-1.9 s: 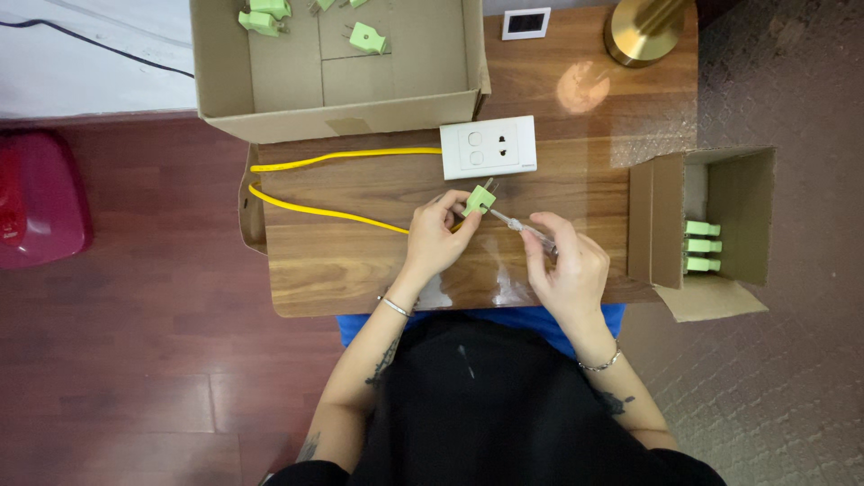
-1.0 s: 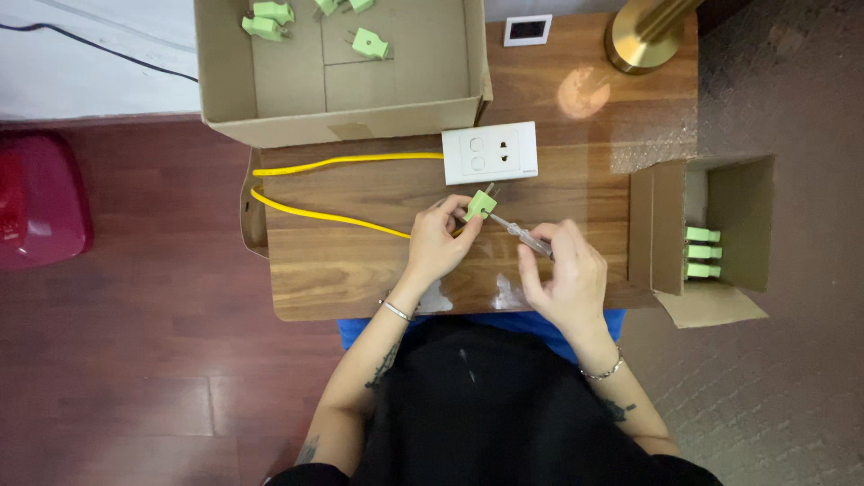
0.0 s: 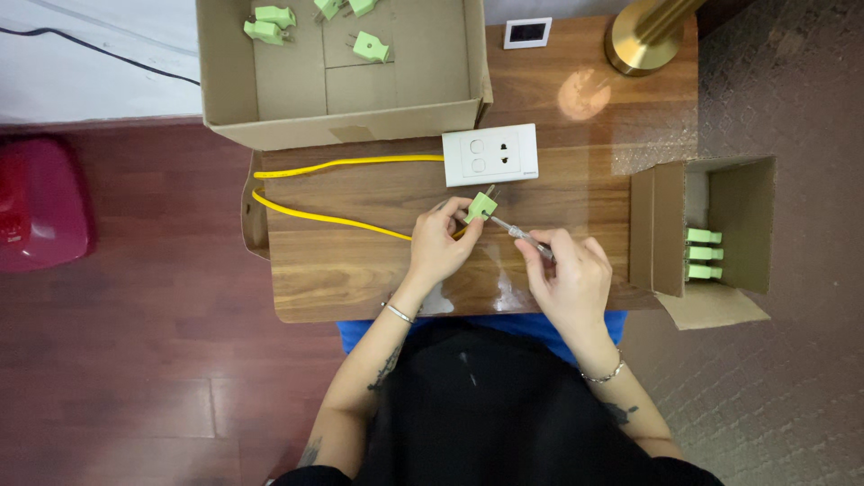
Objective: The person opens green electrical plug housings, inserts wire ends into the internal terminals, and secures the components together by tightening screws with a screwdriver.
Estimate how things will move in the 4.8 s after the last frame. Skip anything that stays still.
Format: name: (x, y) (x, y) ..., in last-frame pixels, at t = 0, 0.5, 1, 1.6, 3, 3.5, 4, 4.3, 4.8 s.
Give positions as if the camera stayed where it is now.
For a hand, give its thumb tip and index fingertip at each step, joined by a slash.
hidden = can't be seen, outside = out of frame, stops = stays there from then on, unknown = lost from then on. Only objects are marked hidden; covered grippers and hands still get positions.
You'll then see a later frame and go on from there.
clear-handled screwdriver: (520, 235) (514, 233) (519, 242) (518, 248) (521, 231) (529, 231) (573, 184) (569, 176) (566, 174)
right hand: (521, 245)/(534, 244) (530, 246)/(529, 243) (517, 243)/(533, 246) (530, 249)/(533, 241) (524, 238)/(537, 241) (536, 235)/(542, 235) (576, 199)/(594, 204) (569, 194)/(583, 195) (563, 199)/(573, 193)

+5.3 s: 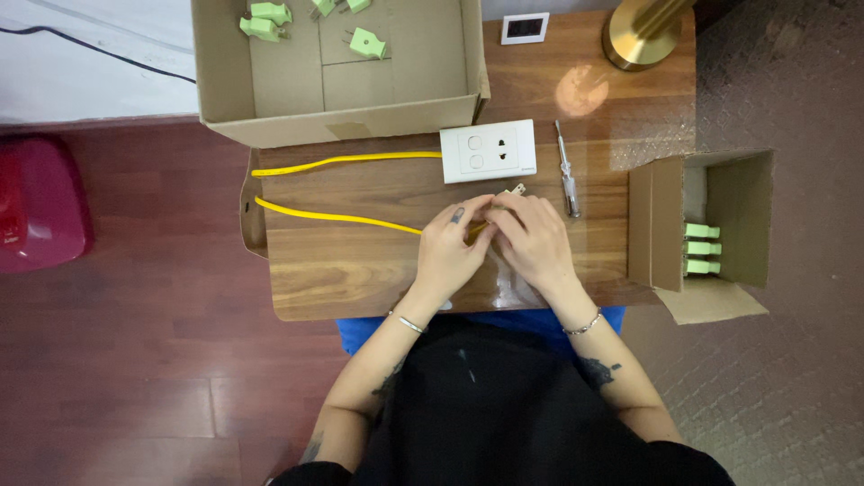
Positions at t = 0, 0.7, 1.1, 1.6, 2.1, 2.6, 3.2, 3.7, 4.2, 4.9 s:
green plug on yellow cable: (504, 200) (515, 142) (509, 144) stops
left hand: (494, 224)/(493, 196) (481, 183)/(457, 163) (487, 175)/(457, 142) (489, 175)/(464, 134) (488, 175)/(475, 137) (486, 171)/(473, 143) (482, 167)/(470, 147) (471, 158)/(458, 138) (473, 160)/(458, 140) (483, 163)/(465, 132)
right hand: (500, 218)/(490, 216) (509, 147)/(518, 132) (501, 155)/(513, 131) stops

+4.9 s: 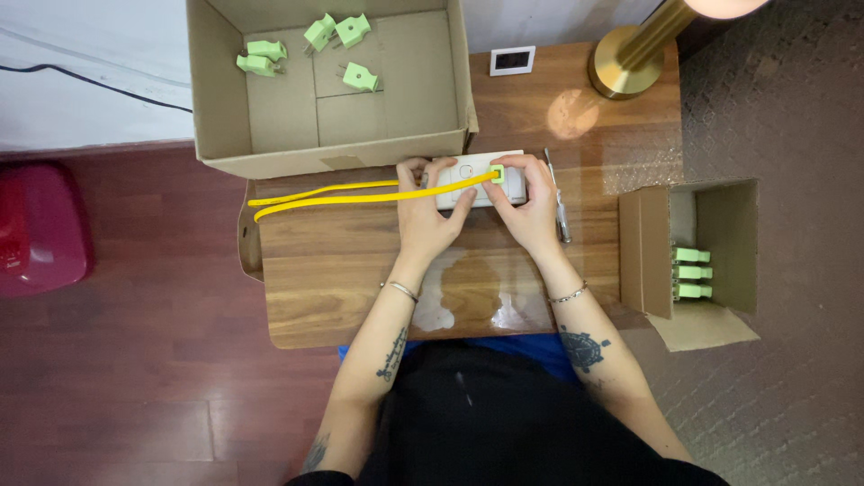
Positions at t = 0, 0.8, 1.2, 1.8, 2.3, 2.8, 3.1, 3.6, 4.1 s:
left hand: (473, 192)/(455, 163) (485, 207)/(465, 167) (483, 206)/(464, 167) (484, 206)/(465, 168) (484, 206)/(465, 168) (484, 206)/(465, 169) (462, 266)/(461, 226) (262, 469)/(286, 422) unknown

